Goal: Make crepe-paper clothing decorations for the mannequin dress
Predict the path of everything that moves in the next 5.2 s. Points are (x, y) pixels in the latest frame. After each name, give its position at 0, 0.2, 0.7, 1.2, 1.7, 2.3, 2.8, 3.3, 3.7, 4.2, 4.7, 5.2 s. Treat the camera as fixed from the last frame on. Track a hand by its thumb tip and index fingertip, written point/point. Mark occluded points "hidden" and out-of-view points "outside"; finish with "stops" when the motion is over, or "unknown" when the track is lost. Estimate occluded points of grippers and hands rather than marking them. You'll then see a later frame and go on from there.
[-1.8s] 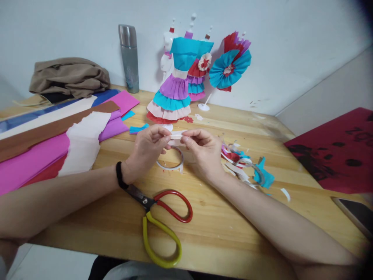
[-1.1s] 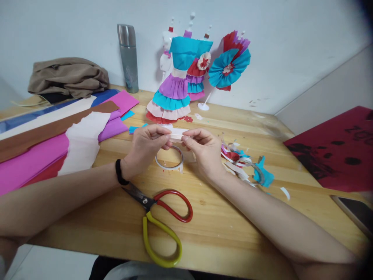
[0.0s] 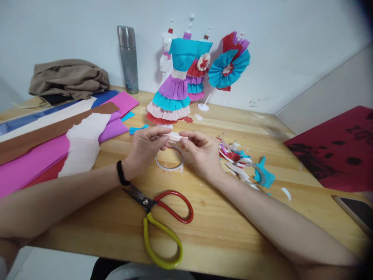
left hand: (170, 136)/(173, 132) (170, 136)/(172, 132) (169, 137)/(171, 135) stops
right hand: (180, 139)/(178, 136) (180, 139)/(178, 136) (179, 141)/(180, 141) (179, 143)/(180, 143) (180, 142)/(182, 143) (180, 143)/(183, 143) (180, 142)/(178, 138) (181, 141)/(178, 139) (180, 141)/(180, 141) (180, 143)/(182, 142) (180, 142)/(178, 138) (180, 142)/(177, 140)

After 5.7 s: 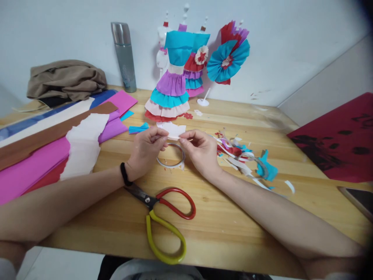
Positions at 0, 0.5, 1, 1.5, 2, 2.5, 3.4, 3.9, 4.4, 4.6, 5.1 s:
small pale pink crepe paper piece: (174, 131) (176, 136) (175, 136) (175, 137) (174, 136) (173, 138) (174, 137) (171, 137) (171, 141) (171, 143) (176, 142)
left hand: (169, 137)/(168, 136) (172, 139)/(169, 138) (172, 140)/(170, 138) (172, 140)/(169, 138) (170, 139)/(172, 135) (167, 138)/(171, 139) (171, 138)/(168, 135) (172, 141)/(170, 126) (175, 143)/(171, 141) (176, 144)/(170, 144) (175, 141)/(171, 143)

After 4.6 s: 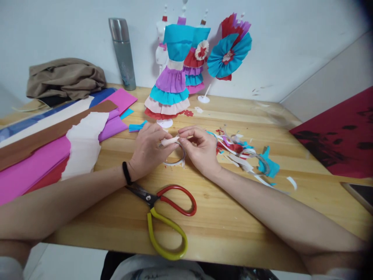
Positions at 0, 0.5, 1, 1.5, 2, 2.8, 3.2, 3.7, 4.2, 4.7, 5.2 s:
small pale pink crepe paper piece: (171, 141) (176, 140) (179, 140) (177, 141) (176, 141) (175, 141) (175, 142) (175, 138) (180, 122) (169, 131) (160, 120)
left hand: (176, 142)/(170, 142) (175, 139)/(171, 141) (176, 139)/(174, 143) (178, 143)/(174, 147) (176, 142)/(174, 146) (176, 141)/(173, 145) (176, 142)/(173, 146) (176, 139)/(173, 142) (175, 128)/(174, 146) (178, 135)/(170, 149) (166, 120)/(160, 134)
right hand: (179, 138)/(179, 140) (179, 139)/(179, 139) (177, 143)/(176, 135) (177, 139)/(177, 143) (179, 135)/(177, 139) (175, 137)/(176, 141) (176, 136)/(176, 141) (177, 135)/(178, 140) (187, 130)/(183, 132) (176, 146)/(171, 149) (161, 193)/(163, 186)

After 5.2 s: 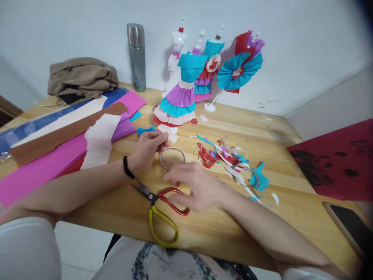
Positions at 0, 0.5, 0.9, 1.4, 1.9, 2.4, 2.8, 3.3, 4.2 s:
small pale pink crepe paper piece: (168, 132) (164, 126) (169, 121) (207, 102) (207, 104) (206, 105) (206, 103) stops
scissors with red and yellow handles: (160, 205) (171, 205) (210, 139) (221, 132) (221, 132) (220, 132) (221, 132) (220, 131) (218, 132)
left hand: (173, 133)/(167, 144) (169, 123)/(163, 137) (175, 116)/(169, 133) (210, 102)/(204, 118) (206, 105)/(204, 118) (205, 107)/(203, 119) (202, 109)/(203, 119) (209, 105)/(201, 119) (207, 105)/(200, 118)
right hand: (164, 196)/(166, 190) (169, 191)/(170, 169) (202, 158)/(197, 137) (208, 142)/(212, 125) (210, 142)/(213, 126) (210, 141)/(215, 130) (211, 138)/(215, 132) (211, 138)/(212, 136) (209, 137)/(209, 133)

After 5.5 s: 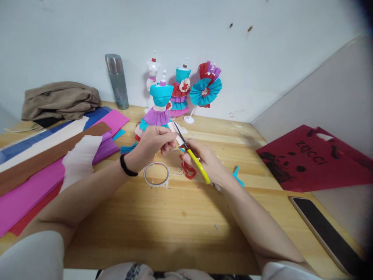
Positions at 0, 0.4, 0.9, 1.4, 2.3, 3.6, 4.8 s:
small pale pink crepe paper piece: (175, 134) (175, 133) (176, 135) (177, 140) (179, 144) (178, 140) (170, 122)
scissors with red and yellow handles: (189, 151) (188, 150) (188, 152) (187, 152) (186, 152) (194, 148) (159, 199)
left hand: (177, 136)/(175, 147) (176, 135)/(173, 147) (175, 137)/(174, 147) (177, 142)/(175, 153) (178, 143)/(175, 153) (178, 141)/(173, 151) (172, 122)/(166, 138)
right hand: (178, 156)/(183, 155) (177, 155)/(183, 156) (178, 156)/(182, 156) (178, 156)/(187, 157) (174, 154)/(180, 150) (191, 143)/(184, 144) (159, 184)/(155, 184)

